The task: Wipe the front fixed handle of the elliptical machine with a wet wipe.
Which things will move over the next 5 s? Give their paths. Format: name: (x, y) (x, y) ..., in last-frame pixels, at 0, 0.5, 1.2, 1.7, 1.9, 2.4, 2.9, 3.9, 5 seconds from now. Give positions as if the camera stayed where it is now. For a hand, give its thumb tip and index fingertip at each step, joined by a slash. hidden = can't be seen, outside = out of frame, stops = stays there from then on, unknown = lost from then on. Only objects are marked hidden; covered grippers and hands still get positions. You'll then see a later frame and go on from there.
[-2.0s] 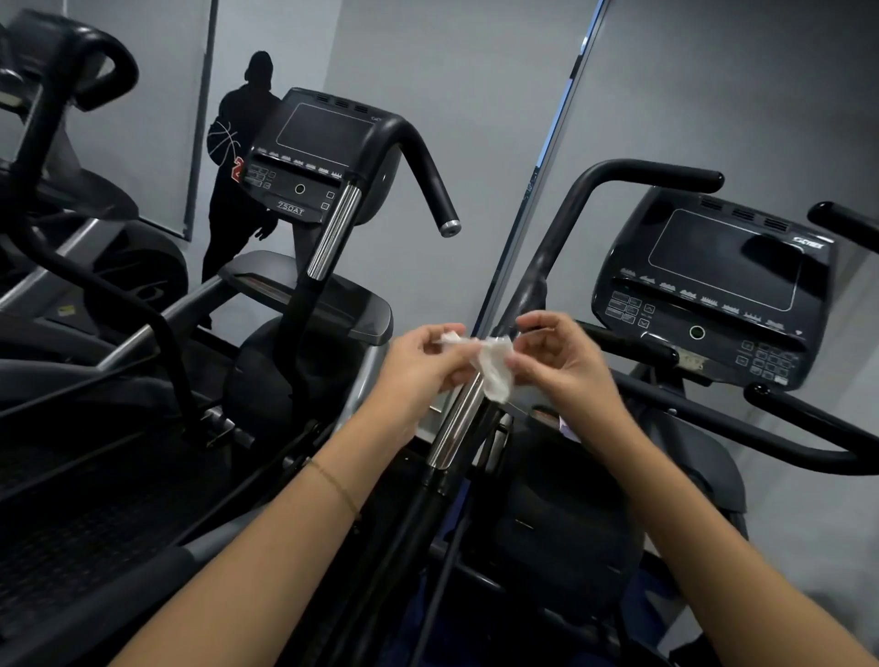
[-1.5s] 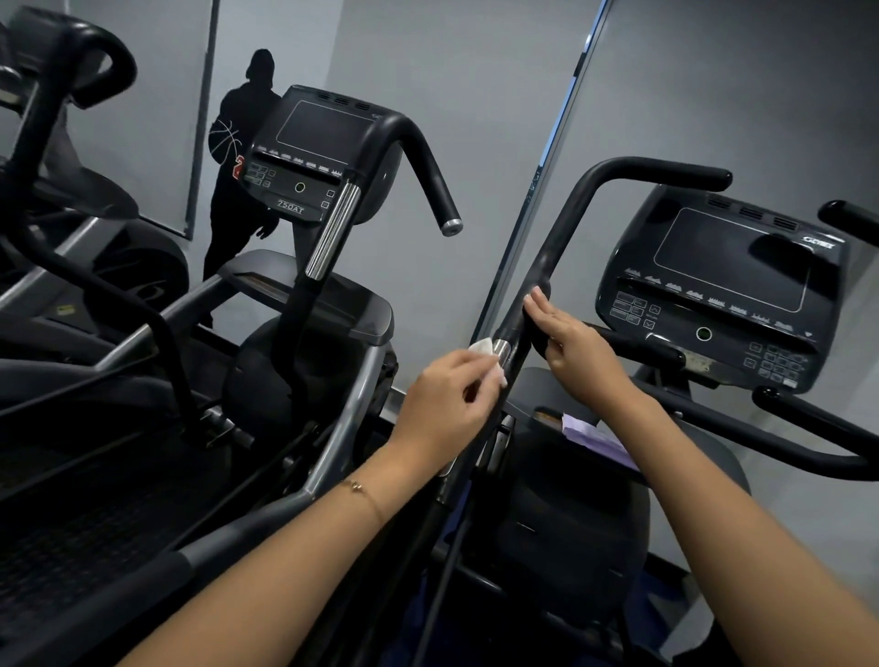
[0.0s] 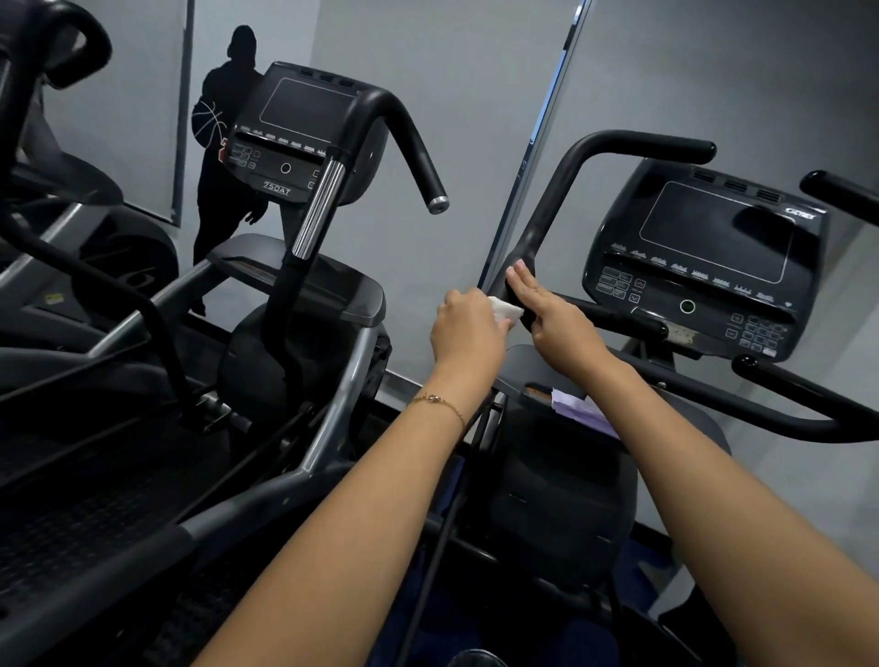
white wet wipe: (503, 311) (470, 356) (436, 413) (498, 303) (480, 319) (488, 294) (461, 355) (474, 353) (532, 322)
left hand: (507, 312)/(476, 299) (478, 364)/(462, 369) (448, 421)/(437, 422) (505, 309)/(489, 312) (490, 325)/(472, 323) (500, 300)/(492, 315) (474, 367)/(458, 378) (486, 362)/(458, 339) (528, 320)/(539, 311)
right hand: (542, 322)/(507, 267) (541, 326)/(505, 266) (537, 333)/(507, 267) (541, 325)/(506, 266) (540, 326)/(507, 266) (545, 323)/(505, 266) (549, 330)/(506, 268) (542, 328)/(510, 270) (525, 331)/(527, 307)

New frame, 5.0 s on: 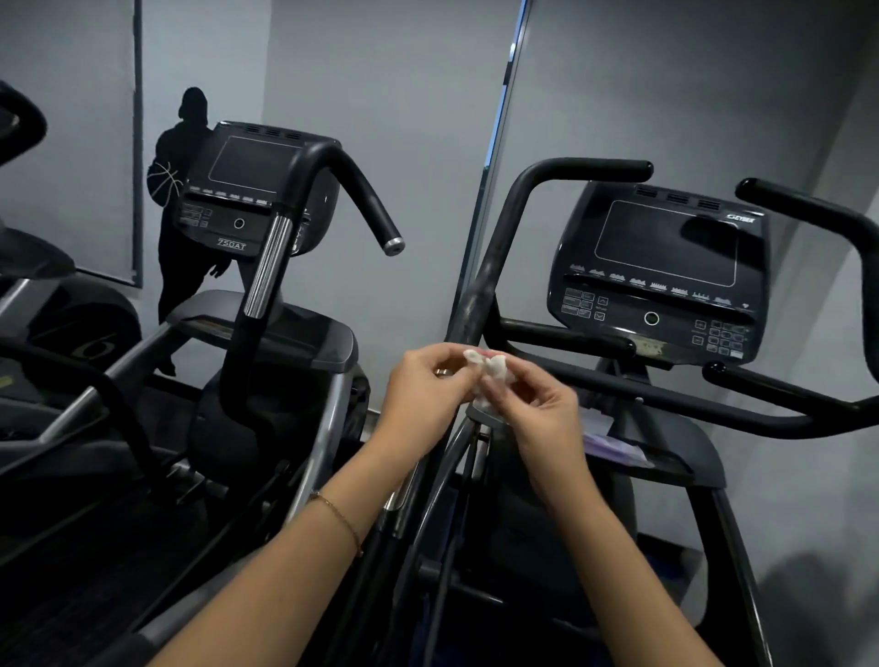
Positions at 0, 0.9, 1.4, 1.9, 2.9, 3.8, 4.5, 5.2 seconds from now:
white wet wipe: (489, 366) (470, 331) (466, 342) (497, 297) hidden hidden (541, 326) (551, 354)
left hand: (485, 364)/(495, 354) (468, 347)/(444, 349) (468, 345)/(437, 341) (492, 293)/(467, 272) (501, 284)/(490, 274) (500, 290)/(495, 275) (526, 333)/(538, 318) (522, 329)/(535, 315)
right hand: (482, 377)/(482, 351) (484, 334)/(466, 319) (474, 338)/(454, 329) (497, 294)/(477, 284) (492, 272)/(507, 279) (508, 317)/(503, 318) (547, 348)/(551, 339) (544, 358)/(552, 354)

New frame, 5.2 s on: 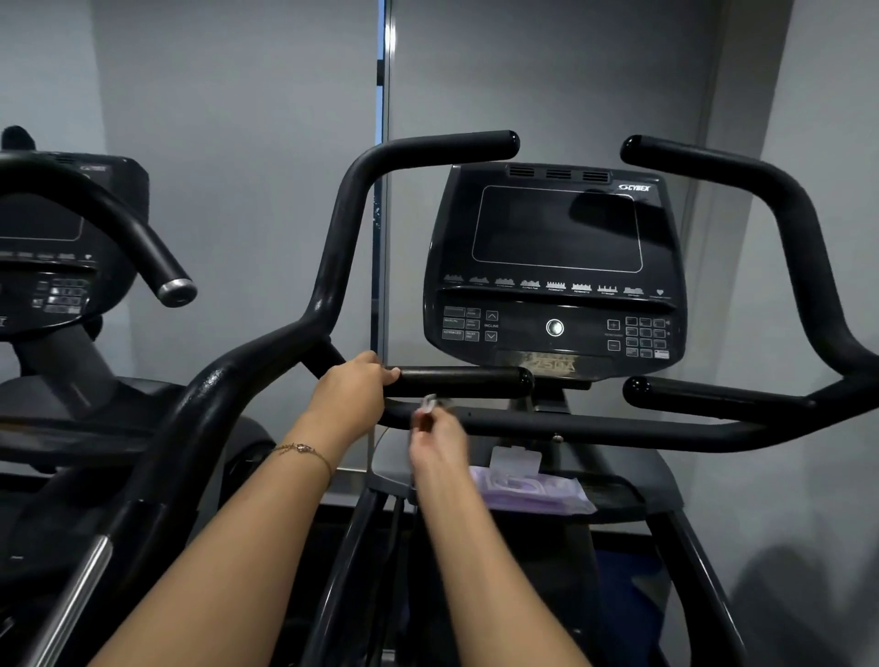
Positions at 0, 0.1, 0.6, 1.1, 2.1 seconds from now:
white wet wipe: (429, 404) (385, 405) (529, 401) (569, 517) outside
left hand: (373, 381)/(396, 355) (378, 380)/(395, 356) (375, 385)/(398, 356) (563, 501)/(559, 488) outside
right hand: (421, 410)/(428, 405) (386, 409)/(380, 398) (520, 407)/(523, 390) (572, 515)/(567, 498) outside

